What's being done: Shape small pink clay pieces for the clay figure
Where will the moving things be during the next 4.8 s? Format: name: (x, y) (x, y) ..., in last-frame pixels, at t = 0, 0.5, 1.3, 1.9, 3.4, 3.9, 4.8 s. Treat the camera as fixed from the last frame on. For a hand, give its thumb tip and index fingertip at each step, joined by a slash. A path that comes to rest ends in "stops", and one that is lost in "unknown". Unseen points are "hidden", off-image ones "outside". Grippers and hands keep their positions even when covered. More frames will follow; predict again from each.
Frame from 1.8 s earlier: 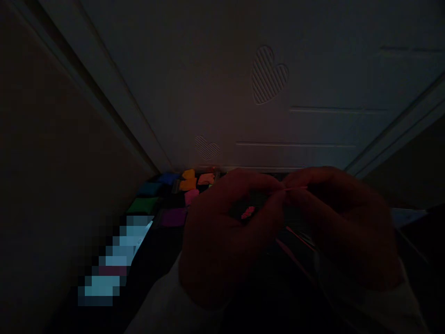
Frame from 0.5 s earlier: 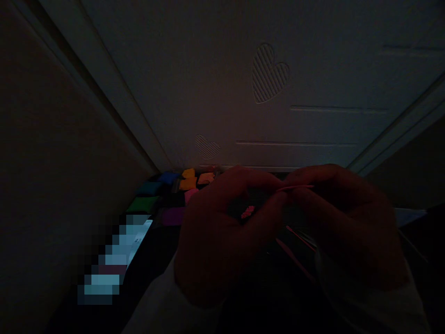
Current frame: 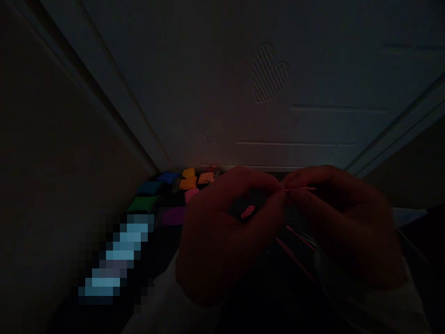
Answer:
left hand: (280, 198)/(284, 197) (279, 197)/(285, 190) (283, 198)/(286, 194) (282, 199)/(289, 195) (276, 197)/(287, 187) (282, 205)/(290, 186) (281, 196)/(285, 192)
right hand: (292, 197)/(291, 190) (295, 200)/(296, 181) (291, 196)/(289, 188) (294, 196)/(292, 189) (293, 194)/(294, 189) stops

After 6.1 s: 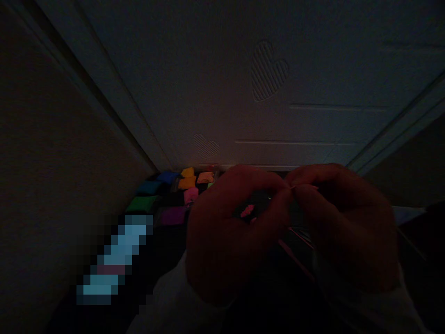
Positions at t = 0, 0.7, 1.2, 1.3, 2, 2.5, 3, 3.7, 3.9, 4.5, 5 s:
thin pink clay piece: (300, 186) (294, 186) (286, 190) (284, 188) (285, 190) (285, 191) (283, 195) stops
left hand: (282, 195)/(287, 193) (278, 193)/(282, 195) (284, 200)/(288, 192) (281, 197)/(286, 192) (285, 198)/(290, 194) (281, 197)/(286, 197) (286, 202)/(286, 202) (282, 201)/(285, 200) (285, 204)/(287, 203) (287, 206)/(287, 209) (281, 204)/(283, 200)
right hand: (294, 192)/(294, 190) (303, 193)/(301, 183) (299, 192)/(297, 188) (304, 191)/(299, 184) (299, 193)/(297, 191) (307, 194)/(295, 188) (294, 201)/(296, 199) (292, 203)/(291, 194) (290, 204)/(291, 200) (288, 206)/(293, 206) (293, 200)/(291, 193)

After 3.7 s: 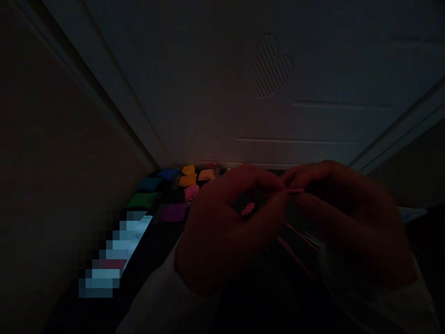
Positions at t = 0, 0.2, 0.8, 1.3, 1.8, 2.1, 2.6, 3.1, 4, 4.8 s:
thin pink clay piece: (289, 191) (288, 194) (289, 196) (287, 193) (292, 194) (291, 191) (292, 194) (294, 190) (290, 181) (287, 184)
left hand: (285, 198)/(288, 196) (287, 201)/(289, 200) (289, 204)/(290, 207) (283, 201)/(285, 197) (286, 204)/(286, 205) (287, 203)/(287, 195) (285, 205)/(286, 195) (282, 200)/(284, 191) (280, 189)/(281, 184) (281, 189)/(283, 188)
right hand: (295, 200)/(294, 191) (293, 201)/(294, 197) (291, 203)/(295, 203) (296, 197)/(294, 189) (291, 202)/(291, 199) (293, 196)/(295, 193) (294, 197)/(295, 196) (296, 193)/(298, 194) (296, 186)/(296, 183) (290, 190)/(291, 185)

